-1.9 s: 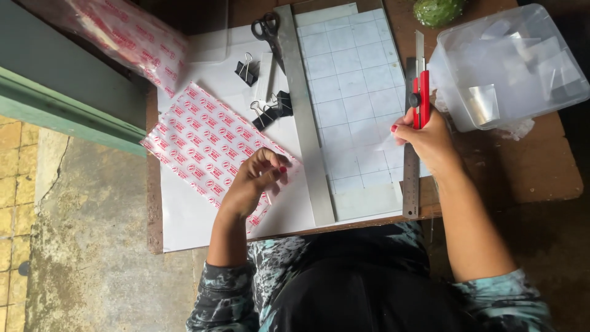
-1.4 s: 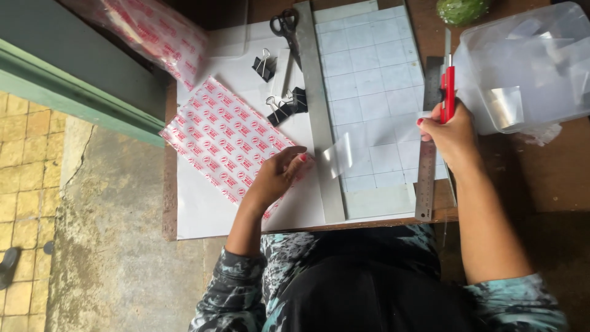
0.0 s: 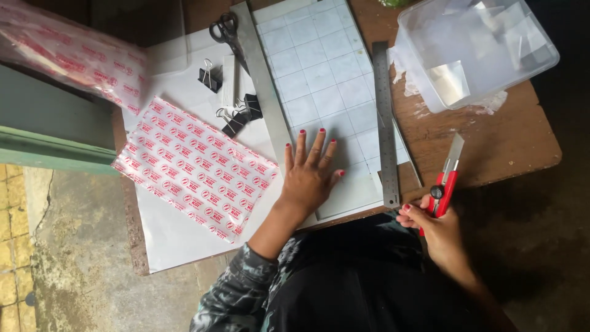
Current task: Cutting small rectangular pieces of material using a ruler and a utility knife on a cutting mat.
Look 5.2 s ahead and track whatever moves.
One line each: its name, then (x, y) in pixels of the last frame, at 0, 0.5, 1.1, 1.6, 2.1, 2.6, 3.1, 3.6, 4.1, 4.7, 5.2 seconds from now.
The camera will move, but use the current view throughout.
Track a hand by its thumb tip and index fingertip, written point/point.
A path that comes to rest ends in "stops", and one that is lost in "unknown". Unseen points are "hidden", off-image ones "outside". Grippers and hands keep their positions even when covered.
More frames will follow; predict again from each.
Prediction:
red utility knife: (442, 187) (434, 190) (460, 202) (423, 199) (413, 197) (409, 197) (407, 203) (415, 192) (367, 138) (362, 145) (370, 165)
steel ruler: (385, 125) (392, 132) (392, 125) (360, 141) (353, 143) (349, 145) stops
clear plastic strip: (337, 126) (346, 150) (347, 149) (350, 122) (345, 121) stops
left hand: (341, 172)/(335, 142) (346, 164)/(341, 135) (345, 163)/(341, 135) (344, 163)/(341, 136) (333, 160)/(336, 132) (348, 149)/(340, 122) unknown
right hand: (407, 205)/(420, 206) (400, 207)/(412, 207) (418, 214)/(428, 213) (391, 216)/(401, 215) (384, 217)/(393, 215) (381, 219)/(390, 218) (378, 222)/(388, 221) (396, 213)/(398, 204) (375, 157)/(370, 132) (373, 171)/(367, 143) (382, 199)/(374, 164)

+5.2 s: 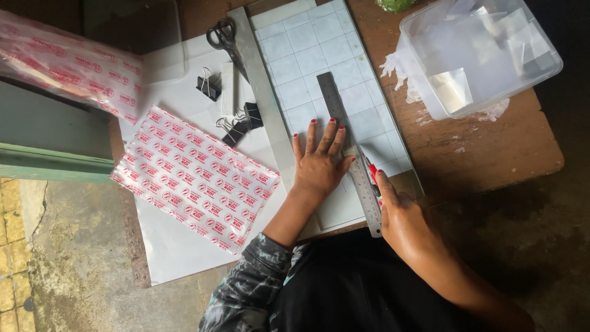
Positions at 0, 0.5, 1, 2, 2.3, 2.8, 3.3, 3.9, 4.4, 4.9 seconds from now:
red utility knife: (372, 173) (373, 143) (363, 151) (350, 102) (365, 91) (466, 123) (428, 201) (552, 222) (541, 221) (464, 212)
steel ruler: (351, 155) (351, 155) (351, 155) (351, 155) (351, 155) (351, 155) (356, 156) (482, 106) (462, 109) (385, 143)
clear plastic strip: (343, 130) (343, 130) (343, 130) hidden hidden hidden (322, 138) (346, 130) (349, 132) (343, 133)
left hand: (353, 159)/(342, 129) (353, 158)/(343, 129) (352, 158)/(342, 129) (351, 159)/(341, 130) (351, 158)/(342, 130) (348, 158)/(338, 129) (331, 171)/(319, 144) (355, 166)/(342, 135) (360, 165)/(347, 134) (360, 165)/(347, 134)
right hand: (385, 207)/(376, 173) (383, 169)/(376, 139) (377, 177)/(369, 147) (366, 130)/(370, 113) (380, 119)/(382, 111) (435, 145)/(457, 141) (395, 230)/(408, 230) (481, 225)/(504, 229) (469, 226)/(491, 229) (421, 231)/(436, 233)

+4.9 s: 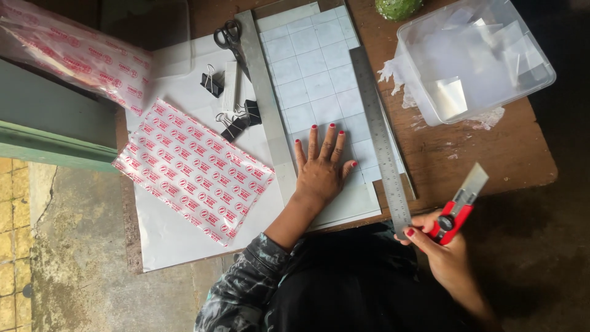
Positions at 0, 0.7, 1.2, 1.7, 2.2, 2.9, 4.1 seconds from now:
red utility knife: (454, 214) (408, 212) (404, 214) (405, 213) (411, 199) (354, 139) (380, 137)
steel ruler: (380, 143) (349, 160) stops
left hand: (354, 164)/(343, 133) (343, 153)/(336, 126) stops
right hand: (410, 231)/(424, 234) (380, 235)/(391, 234) (378, 235)/(386, 236) (377, 235)/(386, 235) (401, 217)/(401, 208) (365, 166)/(359, 136) (378, 156)/(391, 142)

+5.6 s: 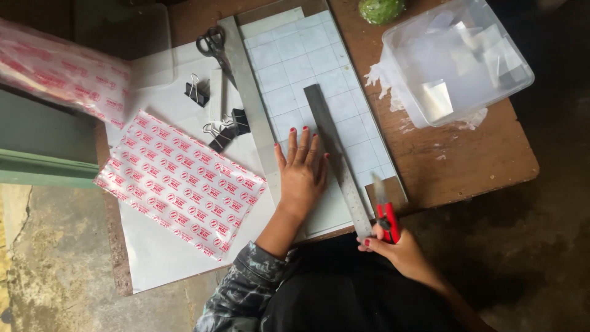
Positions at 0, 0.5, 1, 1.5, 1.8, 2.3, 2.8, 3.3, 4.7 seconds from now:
red utility knife: (386, 217) (518, 225) (518, 226) (488, 225) (433, 220) (394, 220) (390, 220) (390, 220) (344, 147)
steel ruler: (338, 163) (459, 115) (461, 116) (423, 114) (370, 143) (341, 161) (337, 165) stops
clear plastic strip: hidden (336, 135) (348, 132) (348, 132) (347, 133) (347, 133) (347, 133) (347, 133) hidden
left hand: (324, 156)/(317, 137) (348, 166)/(331, 136) (363, 163)/(345, 133) (364, 164)/(346, 133) (344, 159)/(335, 128) (331, 157)/(325, 129) stops
right hand: (368, 240)/(380, 240) (455, 231)/(477, 234) (456, 228)/(478, 235) (435, 234)/(454, 238) (397, 238)/(413, 237) (370, 241)/(381, 241) (368, 242)/(378, 242) (368, 242)/(379, 242) (357, 174)/(349, 145)

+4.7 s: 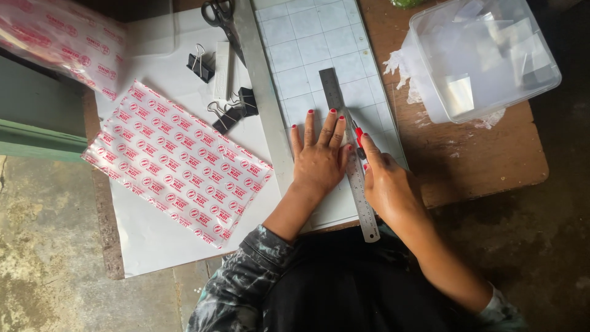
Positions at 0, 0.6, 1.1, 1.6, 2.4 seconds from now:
red utility knife: (359, 138) (368, 174) (391, 125) (352, 106) (531, 99)
right hand: (370, 167)/(364, 136) (379, 207)/(372, 172) (386, 150)/(396, 137) (369, 127)/(370, 117) (483, 123)/(503, 122)

